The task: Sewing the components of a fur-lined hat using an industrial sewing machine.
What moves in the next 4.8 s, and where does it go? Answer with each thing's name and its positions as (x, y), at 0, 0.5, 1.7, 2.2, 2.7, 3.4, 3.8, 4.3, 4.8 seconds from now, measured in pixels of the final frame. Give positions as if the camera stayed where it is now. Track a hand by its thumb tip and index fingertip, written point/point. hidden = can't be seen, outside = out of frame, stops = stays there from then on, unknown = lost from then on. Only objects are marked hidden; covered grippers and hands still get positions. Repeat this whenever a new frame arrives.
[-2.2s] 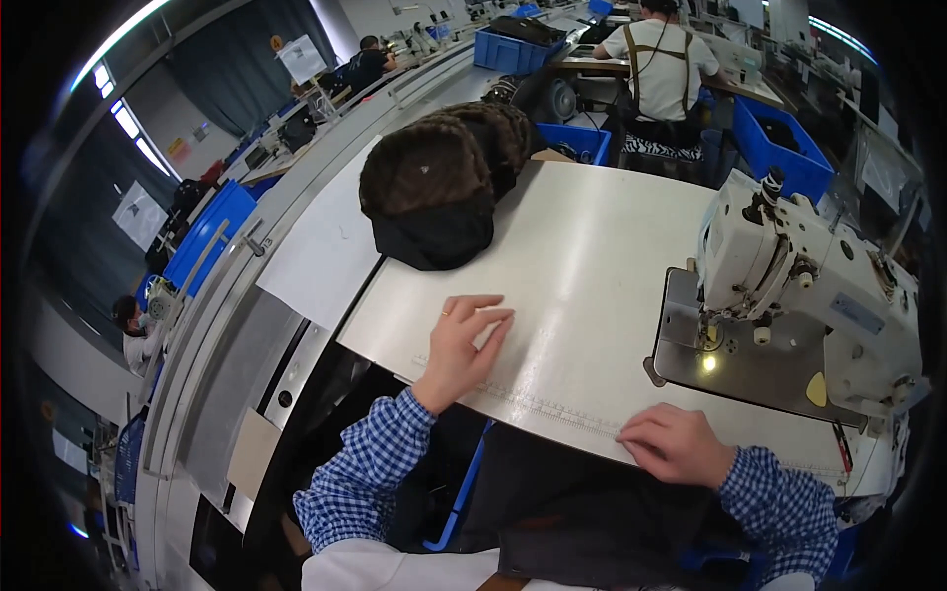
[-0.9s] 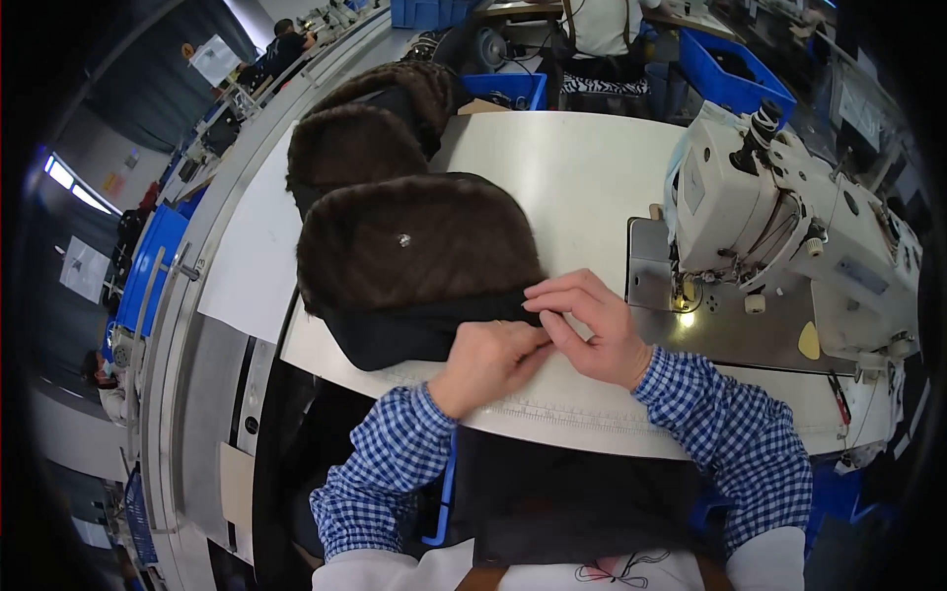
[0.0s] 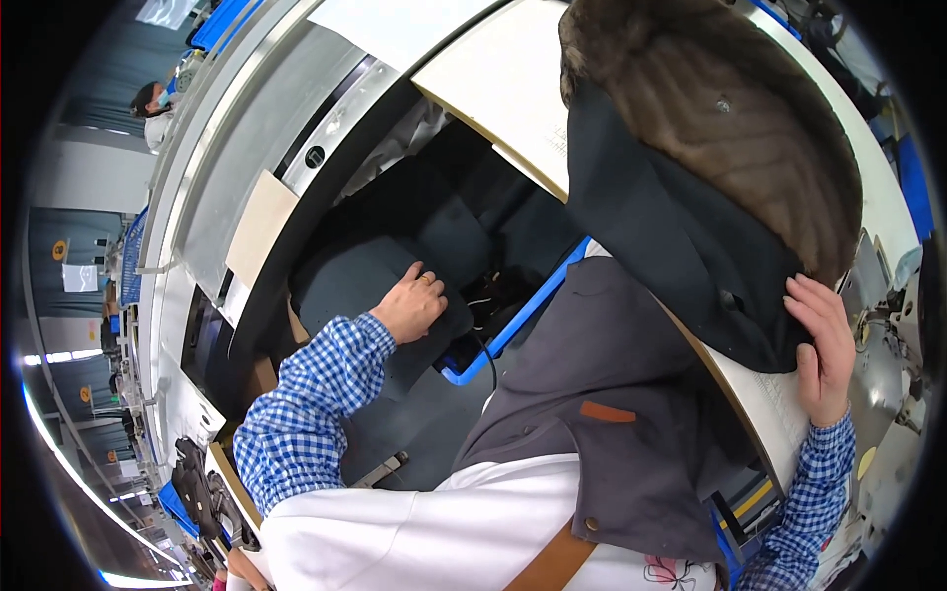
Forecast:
brown fur hat lining with black crown: (710, 185) (709, 196) (843, 159) (824, 261) (822, 348) (817, 338) (750, 343) (763, 356) (780, 356)
dark gray and black fabric hat shell: (377, 303) (374, 328) (789, 349) (747, 330) (771, 345) (781, 367) (773, 354) (777, 354) (786, 352)
left hand: (430, 327)/(436, 307) (363, 355)/(313, 357) (815, 316)/(850, 294) (758, 355)/(789, 320) (801, 329)/(823, 304) (805, 358)/(828, 338) (804, 338)/(824, 323) (812, 337)/(828, 328) (826, 332)/(839, 326)
right hand: (798, 336)/(794, 304) (777, 349)/(790, 292) (829, 389)/(832, 356) (804, 323)/(798, 308) (803, 374)/(807, 329) (826, 344)/(800, 333) (803, 370)/(797, 345) (808, 380)/(802, 340) (813, 383)/(810, 343)

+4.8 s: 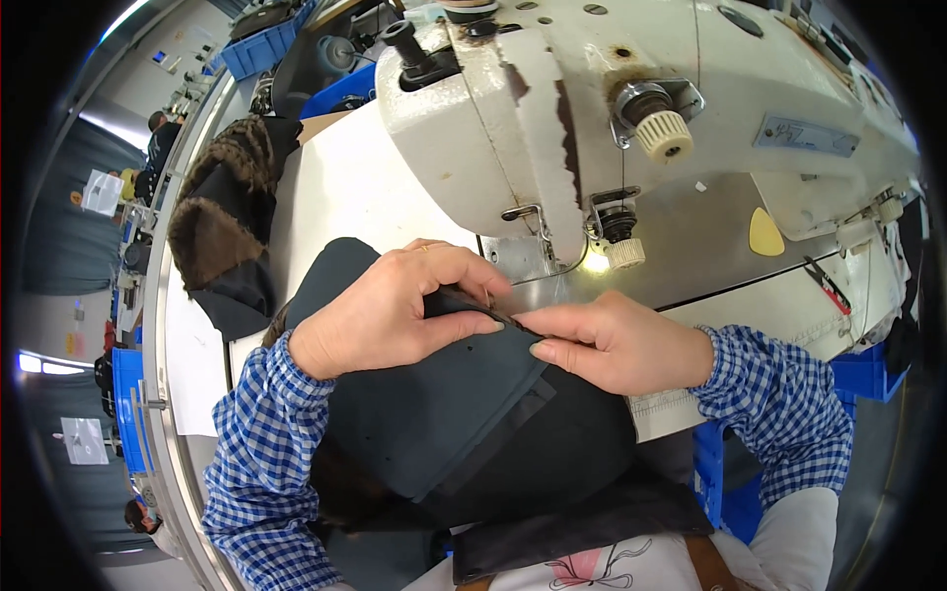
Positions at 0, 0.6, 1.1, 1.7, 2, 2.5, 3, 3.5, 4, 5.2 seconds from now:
brown fur hat lining with black crown: (352, 488) (331, 490) (319, 493) (281, 258) (288, 260) (294, 257) (290, 237) (308, 309) (303, 335) (327, 338)
dark gray and black fabric hat shell: (462, 402) (458, 401) (446, 395) (458, 342) (480, 340) (484, 340) (469, 352) (434, 335) (408, 343) (370, 355)
left hand: (488, 330)/(494, 307) (491, 323)/(505, 302) (473, 300)/(482, 289) (502, 248)/(509, 215) (509, 243)/(523, 208) (520, 247)/(539, 200) (461, 248)/(458, 205) (535, 391)/(529, 308) (490, 387)/(527, 320) (485, 362)/(514, 317)
right hand: (541, 359)/(512, 334) (550, 355)/(552, 337) (548, 346)/(543, 329) (535, 301)/(542, 319) (555, 288)/(567, 307) (565, 292)/(571, 297) (547, 291)/(573, 316) (579, 350)/(559, 339) (577, 367)/(568, 353) (580, 374)/(577, 349)

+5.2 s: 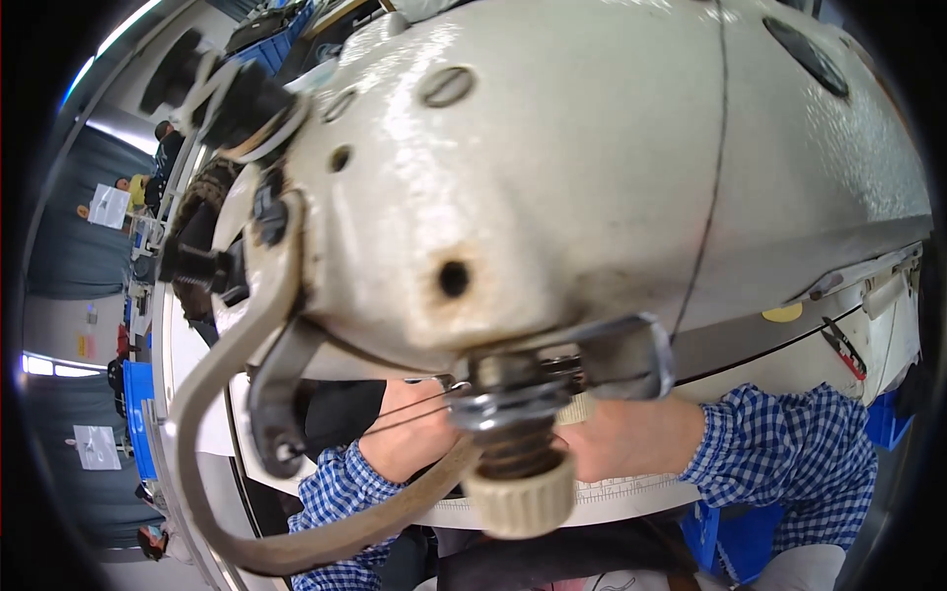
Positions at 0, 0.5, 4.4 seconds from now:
brown fur hat lining with black crown: (303, 399) (281, 388) (264, 365)
left hand: (469, 411)/(496, 370) (463, 394)/(504, 352) (471, 385)/(499, 343)
right hand: (558, 439)/(555, 415) (558, 430)/(549, 406) (810, 381)/(826, 348)

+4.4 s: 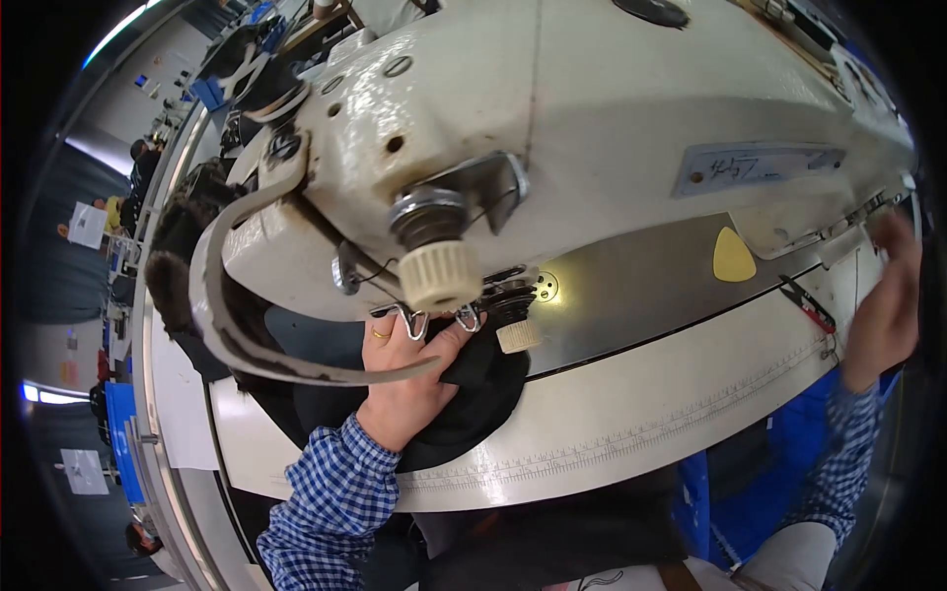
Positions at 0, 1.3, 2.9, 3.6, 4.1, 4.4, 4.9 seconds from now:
brown fur hat lining with black crown: (259, 332) (265, 309) (258, 330) (258, 307) (261, 307) (260, 308) (271, 318)
dark gray and black fabric hat shell: (340, 387) (355, 353) (346, 360) (361, 340) (377, 336) (378, 341) (367, 346)
left hand: (456, 362)/(480, 315) (482, 320)/(477, 304) (468, 340)/(473, 314) (479, 355)/(500, 311) (480, 349)/(509, 306) (497, 358)/(505, 311) (485, 361)/(499, 317)
right hand: (783, 312)/(791, 276) (554, 356)/(542, 333) (521, 364)/(521, 344) (541, 366)/(540, 356) (545, 360)/(539, 347) (553, 385)/(549, 369) (541, 403)/(532, 377)

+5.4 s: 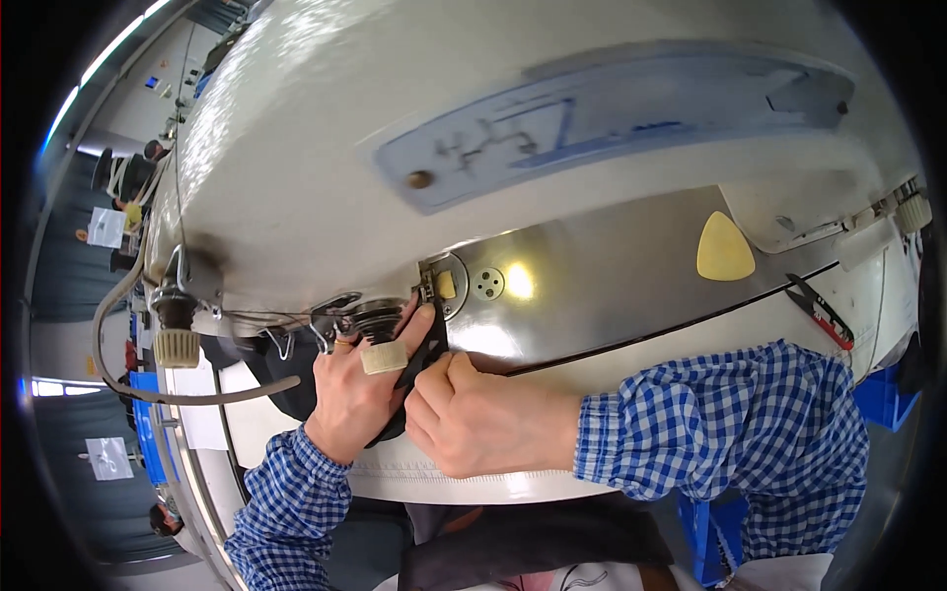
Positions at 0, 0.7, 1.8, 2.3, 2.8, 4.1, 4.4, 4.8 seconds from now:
brown fur hat lining with black crown: (222, 352) (249, 330) (244, 295) (251, 282) (242, 295) (241, 290) (236, 295) (233, 288)
dark gray and black fabric hat shell: (293, 372) (306, 374) (334, 348) (332, 326) (331, 358) (358, 330) (358, 319) (351, 305)
left hand: (417, 356)/(430, 308) (426, 349)/(429, 327) (458, 376)/(466, 329) (445, 371)/(457, 339) (449, 403)/(466, 367) (461, 403)/(473, 355) (460, 406)/(474, 358) (461, 377)/(472, 328)
right hand: (453, 416)/(456, 392) (470, 418)/(468, 395) (497, 426)/(481, 400) (501, 424)/(491, 406) (516, 453)/(500, 424) (513, 435)/(513, 416) (512, 435)/(503, 412) (513, 396)/(495, 379)

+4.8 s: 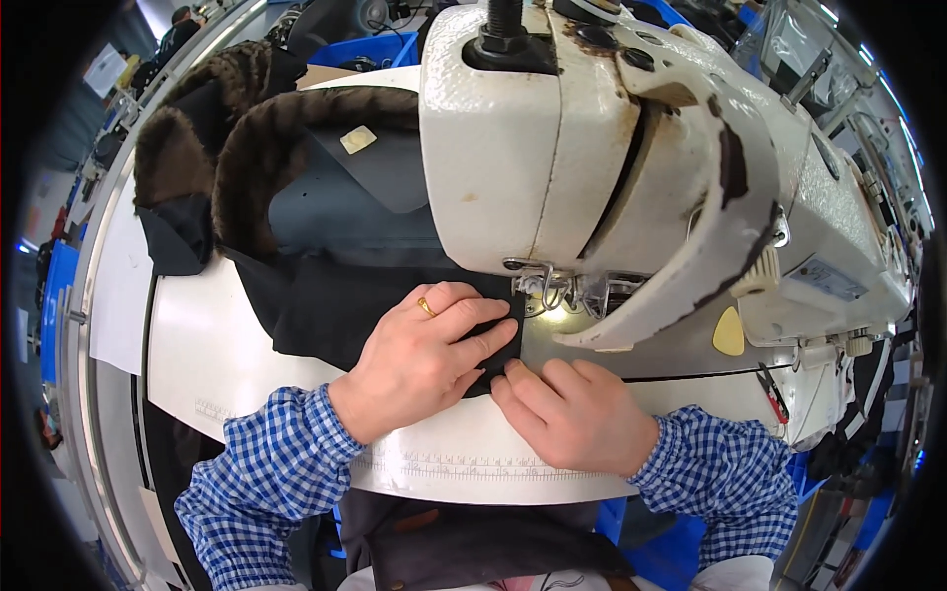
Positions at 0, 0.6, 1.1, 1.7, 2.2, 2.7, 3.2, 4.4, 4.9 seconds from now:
brown fur hat lining with black crown: (246, 177) (256, 165) (223, 210) (220, 218) (216, 217) (210, 208) (242, 194) (233, 227) (233, 230)
dark gray and black fabric hat shell: (377, 259) (349, 224) (338, 259) (334, 257) (360, 235) (312, 214) (326, 238) (376, 263) (416, 351)
left hand: (469, 373)/(511, 328) (461, 325)/(492, 302) (446, 353)/(486, 325) (458, 327)/(489, 305) (399, 325)/(432, 301) (449, 333)/(484, 309) (456, 323)/(476, 301) (476, 376)/(486, 319) (393, 248)/(401, 214)
right hand: (526, 404)/(516, 383) (450, 413)/(450, 402) (506, 439)/(499, 406) (507, 412)/(506, 394) (515, 411)/(514, 400) (501, 421)/(504, 404) (500, 412)/(501, 395) (505, 436)/(476, 423) (547, 455)/(528, 446)

